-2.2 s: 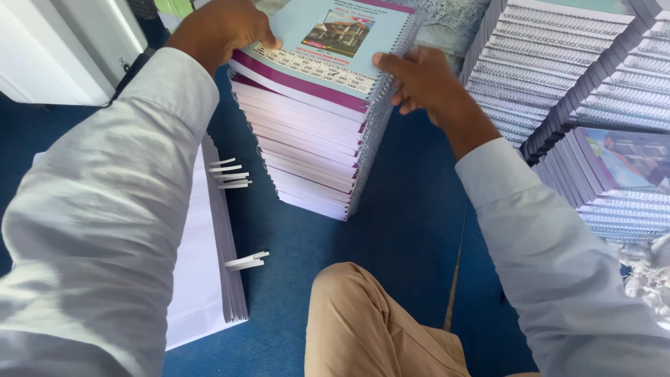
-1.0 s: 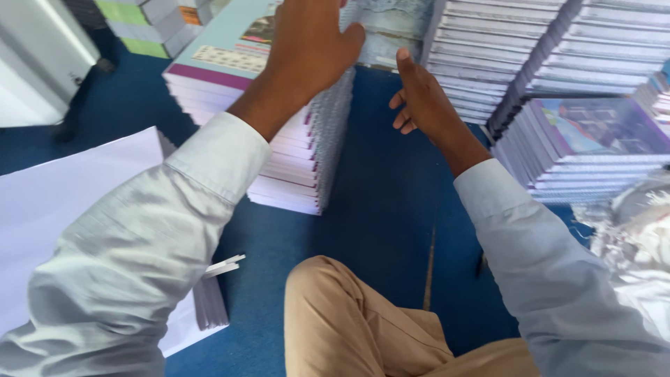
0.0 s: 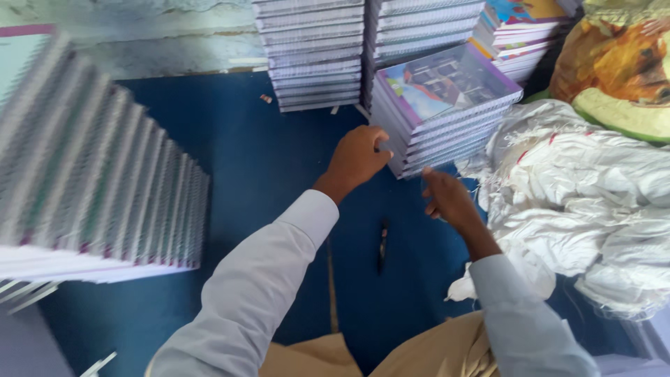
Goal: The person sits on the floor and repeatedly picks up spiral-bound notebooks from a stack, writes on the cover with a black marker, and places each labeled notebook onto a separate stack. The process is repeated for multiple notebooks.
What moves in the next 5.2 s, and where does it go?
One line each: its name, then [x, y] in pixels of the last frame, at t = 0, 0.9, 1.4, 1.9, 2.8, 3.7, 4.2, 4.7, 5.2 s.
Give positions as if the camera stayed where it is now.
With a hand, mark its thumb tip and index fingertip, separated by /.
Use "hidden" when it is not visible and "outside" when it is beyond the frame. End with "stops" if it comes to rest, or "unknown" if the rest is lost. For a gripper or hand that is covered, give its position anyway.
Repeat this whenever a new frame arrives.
blue and purple spiral notebook: [448, 84] [447, 84] [438, 96] [432, 99] [436, 95] [325, 213] [323, 248] stops
left hand: [390, 155]/[384, 139] [422, 130]/[425, 128] [405, 145]/[411, 137] [447, 133]/[451, 124] [429, 125]/[426, 110] [281, 214]/[282, 209] [288, 244]/[285, 240] [292, 254]/[289, 253] [292, 255]/[288, 252]
right hand: [426, 168]/[423, 182] [425, 185]/[432, 178] [424, 187]/[432, 179] [426, 190]/[431, 183] [422, 179]/[439, 171] [345, 216]/[354, 198] [332, 244]/[347, 230] [337, 254]/[357, 246] [366, 244]/[384, 259]

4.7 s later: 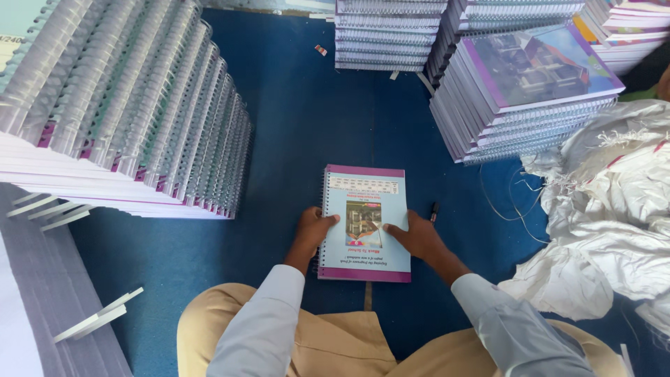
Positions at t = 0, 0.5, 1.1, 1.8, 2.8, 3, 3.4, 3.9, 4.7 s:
black marker: [433, 215] [428, 231] [436, 198] [417, 193] [395, 201] [387, 196] [379, 187] stops
right hand: [386, 225]/[404, 221] [420, 220]/[438, 239] [430, 204]/[434, 210] [407, 184]/[404, 183] [390, 192]/[379, 190] [373, 191]/[370, 187] [364, 184]/[363, 181] stops

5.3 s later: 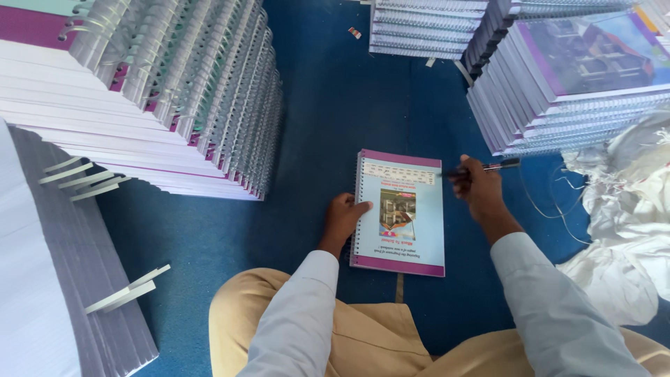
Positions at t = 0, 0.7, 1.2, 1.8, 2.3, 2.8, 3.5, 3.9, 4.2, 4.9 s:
blue and purple spiral notebook: [399, 213] [398, 213] [399, 213] [407, 207] [420, 193] [443, 138] outside outside outside outside
black marker: [481, 169] [470, 206] [468, 210] [469, 218] stops
left hand: [370, 204]/[362, 200] [369, 205]/[362, 200] [370, 204]/[363, 200] [384, 206]/[374, 183] [397, 185]/[390, 152] [404, 135]/[398, 95] outside outside outside outside
right hand: [463, 158]/[460, 171] [459, 206]/[474, 221] [464, 197]/[481, 207] [452, 179]/[458, 170] [464, 160]/[472, 138] [476, 171]/[460, 157] outside outside outside outside

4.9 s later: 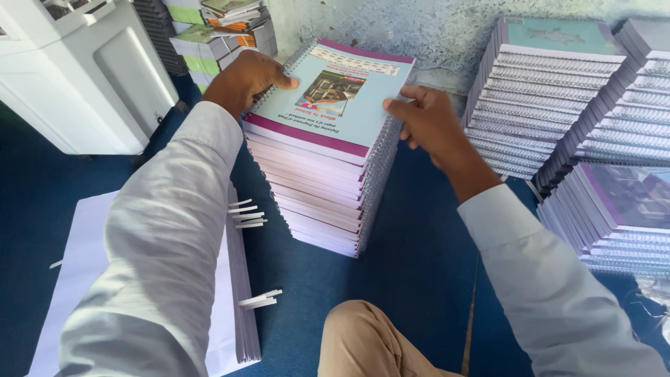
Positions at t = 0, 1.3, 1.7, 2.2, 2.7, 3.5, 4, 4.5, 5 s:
blue and purple spiral notebook: [331, 94] [325, 96] [326, 96] [312, 94] stops
blue and purple spiral notebook: [633, 197] [633, 197] [633, 197] [633, 197] [633, 197] [633, 197] [655, 203] stops
left hand: [300, 85]/[287, 72] [296, 89]/[295, 70] [296, 87]/[297, 70] [445, 110]/[447, 94] [542, 226]/[542, 211] [595, 214]/[585, 221] [609, 220]/[599, 225] [622, 206]/[602, 213] [611, 208]/[600, 211]
right hand: [386, 104]/[396, 96] [379, 110]/[397, 94] [383, 110]/[396, 96] [465, 149]/[458, 146] [555, 231]/[541, 233] [620, 270]/[612, 265] [628, 270]/[622, 263] [626, 271]/[622, 266] [630, 274]/[629, 269]

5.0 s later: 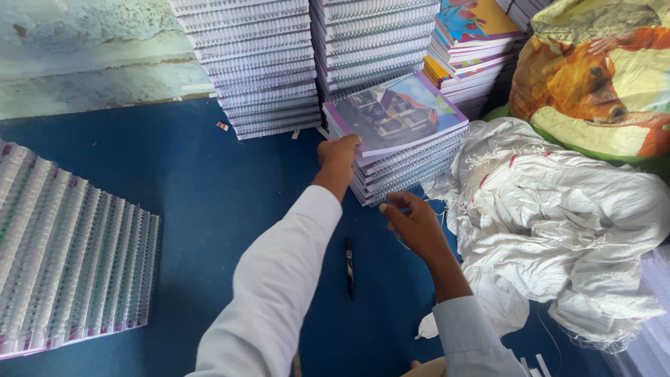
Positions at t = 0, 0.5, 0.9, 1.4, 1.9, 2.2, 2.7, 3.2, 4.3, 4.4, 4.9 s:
blue and purple spiral notebook: [395, 113] [368, 128] [370, 128] [351, 138] [322, 185] [313, 215] [309, 219] [302, 218] [258, 264] [257, 262] [272, 274]
left hand: [360, 137]/[355, 143] [330, 153]/[328, 157] [341, 143]/[346, 148] [321, 160]/[323, 156] [289, 221]/[298, 213] [279, 255]/[288, 245] [268, 264]/[283, 255] [227, 265]/[232, 267] [205, 297]/[210, 256] [209, 300]/[213, 258] [238, 299]/[234, 270]
right hand: [382, 208]/[387, 198] [378, 212]/[383, 200] [382, 215]/[389, 204] [374, 217]/[382, 206] [341, 208]/[338, 212] [328, 226]/[330, 224] [328, 228]/[330, 224] [320, 235]/[325, 227] [311, 243]/[301, 239] [301, 248]/[300, 240] [298, 274]/[310, 256]

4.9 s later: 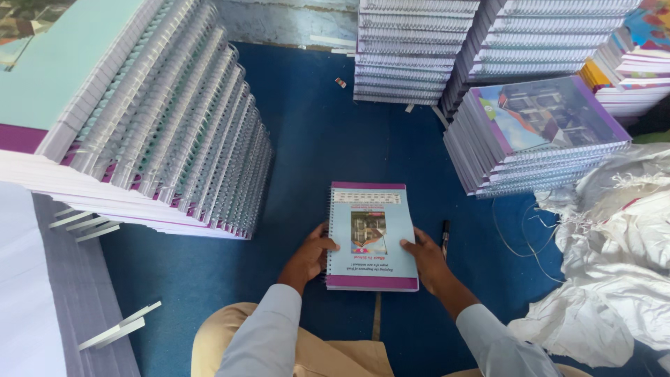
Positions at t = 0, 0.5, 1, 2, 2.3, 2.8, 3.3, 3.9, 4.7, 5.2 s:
black marker: [445, 239] [445, 239] [445, 239] [442, 249] [454, 229] [442, 226] [400, 218] [381, 206] stops
left hand: [338, 247]/[332, 221] [343, 238]/[333, 225] [342, 244]/[324, 232] stops
right hand: [401, 242]/[409, 229] [404, 247]/[414, 232] [396, 257]/[413, 249] [439, 249]/[448, 259] [451, 231]/[451, 236] [441, 218]/[436, 221] [385, 218]/[384, 209] [364, 203]/[363, 201] stops

